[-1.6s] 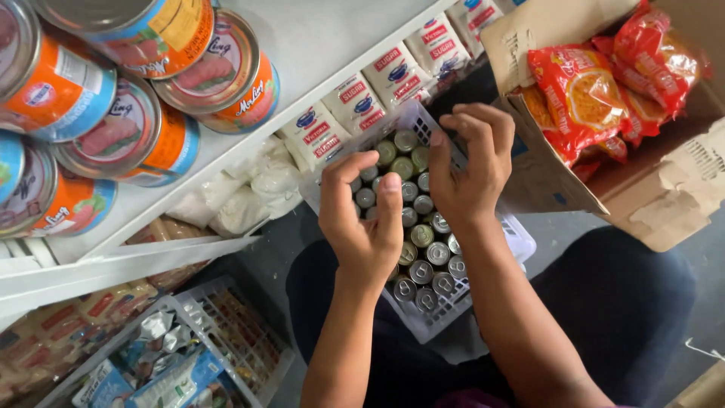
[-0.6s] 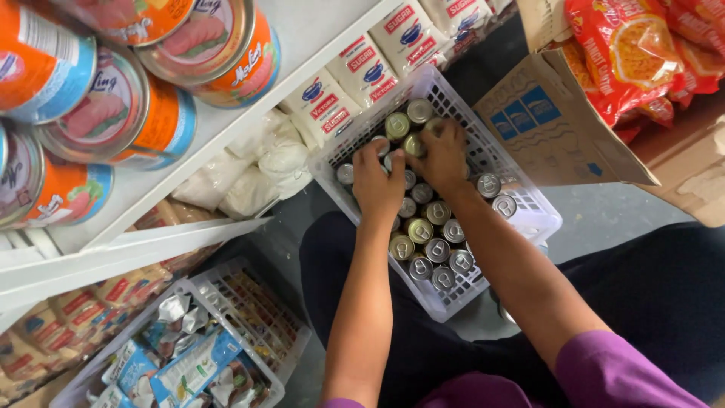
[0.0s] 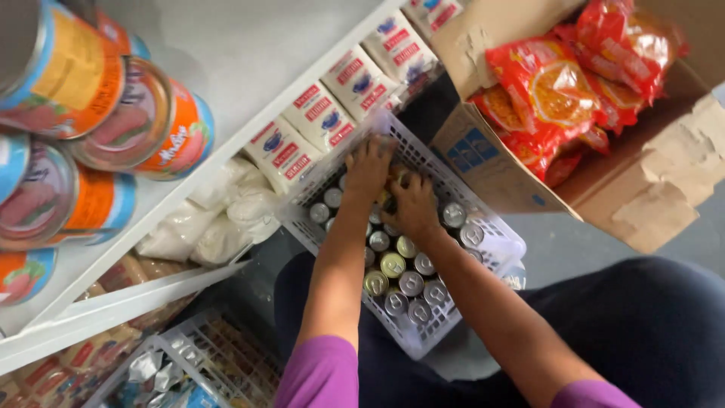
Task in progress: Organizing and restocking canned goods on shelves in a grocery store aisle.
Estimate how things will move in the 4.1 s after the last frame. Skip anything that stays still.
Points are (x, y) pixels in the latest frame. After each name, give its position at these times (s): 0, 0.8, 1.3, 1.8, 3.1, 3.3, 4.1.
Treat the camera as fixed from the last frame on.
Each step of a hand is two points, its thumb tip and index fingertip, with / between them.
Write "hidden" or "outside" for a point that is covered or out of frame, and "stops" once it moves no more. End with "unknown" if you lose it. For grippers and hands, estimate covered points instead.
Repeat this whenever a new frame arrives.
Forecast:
yellow Argentina corned beef can: (399, 181) (398, 186) (388, 185) (391, 189) (381, 196) (379, 195) (391, 196)
yellow Argentina meat loaf can: (385, 145) (377, 163) (373, 213) (345, 196) (352, 200) (358, 193) (349, 194)
yellow Argentina corned beef can: (359, 182) (367, 194) (365, 252) (345, 239) (357, 252) (357, 243) (366, 245)
left hand: (385, 162)/(392, 142) (381, 176)/(356, 148) (355, 205)/(362, 201) (323, 217)/(353, 198) (321, 209)/(367, 195) (322, 203)/(363, 185) (323, 206)/(369, 189)
right hand: (381, 210)/(388, 174) (394, 210)/(398, 165) (390, 204)/(384, 174) (391, 211)/(386, 179) (395, 207)/(385, 162) (387, 205)/(382, 162) (381, 222)/(369, 173)

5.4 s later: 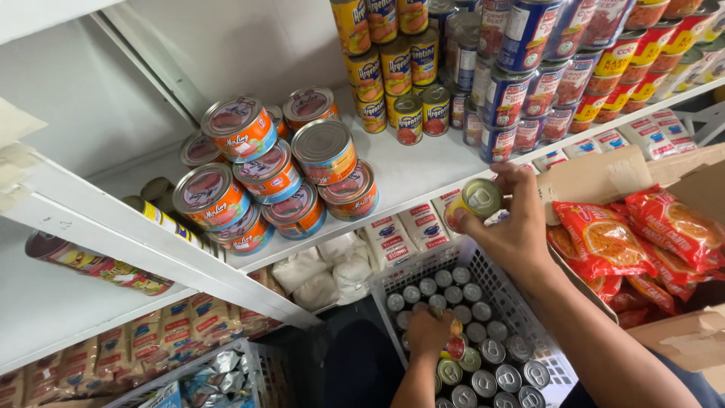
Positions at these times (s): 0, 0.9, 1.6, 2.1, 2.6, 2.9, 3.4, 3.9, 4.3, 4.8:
yellow Argentina corned beef can: (472, 204) (417, 149) (373, 134) (356, 122) (354, 119) (375, 127) stops
yellow Argentina meat loaf can: (446, 321) (436, 309) (431, 307) (426, 306) (433, 306) (432, 300) (430, 302) (415, 301) (423, 191) (438, 144)
yellow Argentina corned beef can: (451, 346) (436, 344) (435, 341) (433, 342) (437, 344) (437, 337) (436, 339) (424, 336) (414, 324) (421, 322)
left hand: (451, 312)/(428, 314) (443, 305)/(418, 304) (443, 304)/(418, 299) (442, 306)/(414, 299) (445, 305)/(417, 301) (447, 305)/(419, 298) (443, 302)/(415, 293) (420, 304)/(389, 282) (400, 290)/(389, 288) (395, 288)/(397, 297)
right hand: (456, 215)/(492, 169) (410, 150)/(431, 131) (370, 139)/(379, 124) (356, 128)/(363, 113) (359, 130)/(359, 110) (391, 149)/(381, 135) (389, 176)/(373, 164) (428, 326)/(406, 280) (422, 221)/(424, 170) (428, 158)/(456, 114)

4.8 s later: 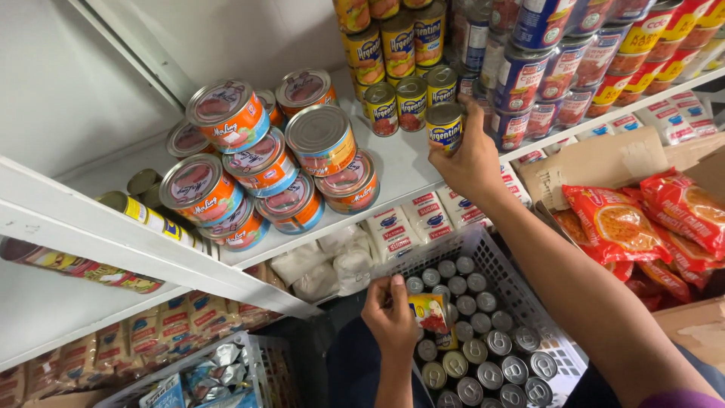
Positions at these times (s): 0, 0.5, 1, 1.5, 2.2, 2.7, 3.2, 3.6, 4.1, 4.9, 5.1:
yellow Argentina meat loaf can: (445, 129) (440, 133) (437, 108) (437, 116) stops
yellow Argentina corned beef can: (426, 313) (406, 212) (415, 221) (424, 227) (451, 210) (434, 146) (416, 138) (412, 130) (402, 139) stops
yellow Argentina corned beef can: (446, 337) (446, 337) (446, 337) (446, 337) (446, 337) (446, 337) (446, 337) (446, 337) (446, 337) (430, 328) (427, 326)
left hand: (400, 278)/(402, 287) (388, 179)/(384, 185) (398, 188)/(392, 194) (411, 192)/(403, 198) (455, 168)/(453, 166) (426, 162)/(409, 142) (428, 190)/(423, 183) (433, 200)/(425, 194) (418, 263)/(413, 260) (390, 278)/(373, 267) (392, 283)/(375, 270)
right hand: (434, 144)/(464, 97) (438, 151)/(460, 106) (438, 141)/(435, 134) (421, 155)/(420, 145) (436, 230)/(437, 187) (428, 168)/(434, 122) (422, 153)/(420, 120) (414, 145)/(416, 116) (450, 215)/(454, 205) (410, 330)/(420, 295) (418, 345)/(425, 303)

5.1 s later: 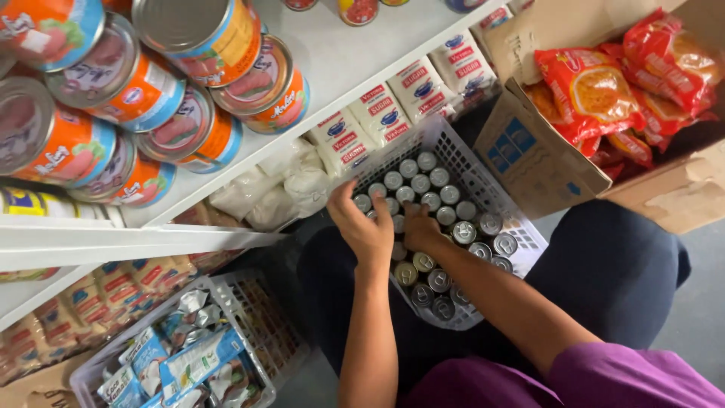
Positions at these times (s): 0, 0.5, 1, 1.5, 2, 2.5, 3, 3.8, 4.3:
yellow Argentina corned beef can: (415, 227) (407, 222) (403, 187) (414, 71) outside (333, 12) (326, 4) outside hidden
left hand: (373, 194)/(351, 182) (382, 194)/(364, 183) (396, 229)/(378, 179) (411, 286)/(340, 227) (447, 249)/(360, 178) (381, 168)/(332, 150) (391, 177)/(333, 163) (394, 191)/(363, 173) (422, 215)/(394, 189)
right hand: (405, 243)/(408, 200) (398, 226)/(411, 203) (421, 199)/(399, 141) (490, 97)/outside (392, 7)/outside (362, 23)/outside outside (439, 196)/(444, 182) (484, 215)/(486, 207)

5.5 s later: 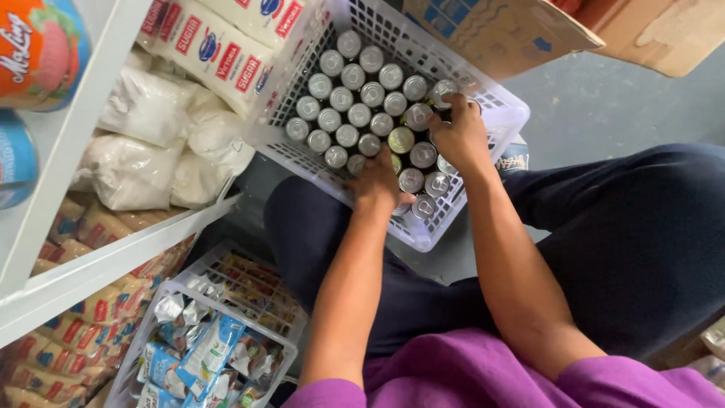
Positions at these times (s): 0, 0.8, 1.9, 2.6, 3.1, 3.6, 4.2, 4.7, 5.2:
green-labelled can: (419, 116) (396, 144) (425, 108) (416, 138) (370, 165) (360, 174) hidden hidden hidden
yellow Argentina corned beef can: (401, 139) (388, 172) (387, 169) (358, 167) (321, 193) (227, 261) (294, 249) (309, 204) (181, 262)
yellow Argentina corned beef can: (390, 164) hidden hidden (376, 192) (342, 218) (247, 321) (245, 332) (242, 343) outside
left hand: (409, 202)/(376, 145) (378, 191)/(387, 155) (381, 182)/(382, 146) (362, 180)/(327, 160) (336, 203)/(294, 182) (262, 271)/(174, 233) (301, 323)/(218, 266) (347, 327)/(164, 261) (216, 297)/(184, 251)
right hand: (431, 120)/(445, 100) (395, 159)/(381, 138) (476, 76)/(434, 76) (441, 101)/(411, 107) (352, 182)/(358, 144) (339, 182)/(346, 162) (339, 180)/(273, 200) (354, 134)/(283, 150) (229, 266)/(198, 182)

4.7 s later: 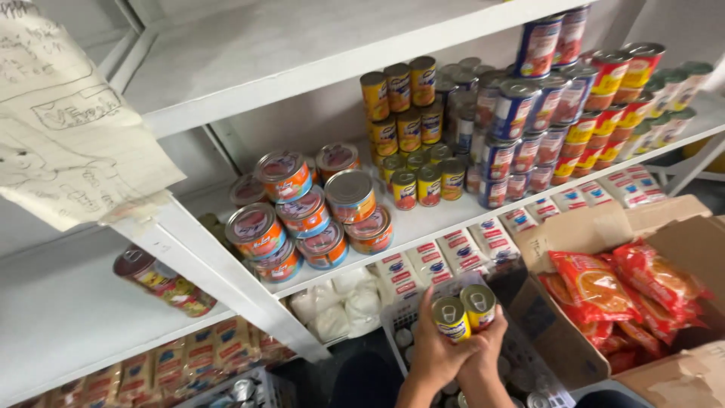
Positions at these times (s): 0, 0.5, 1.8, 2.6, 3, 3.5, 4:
yellow Argentina corned beef can: (480, 307) (441, 290) (462, 188) (462, 199) (460, 201) (464, 198) (458, 199)
yellow Argentina corned beef can: (451, 320) (409, 297) (388, 303) (404, 302) (405, 300) stops
left hand: (482, 343)/(432, 288) (436, 309)/(430, 292) (415, 319)/(395, 287) (430, 319)/(409, 294) (431, 317)/(411, 294) (432, 318)/(412, 292) (437, 313)/(409, 283)
right hand: (497, 305)/(466, 293) (454, 301)/(453, 278) (452, 199)/(470, 167) (457, 215)/(459, 185) (451, 214)/(462, 188) (452, 213)/(462, 189) (446, 296)/(445, 279)

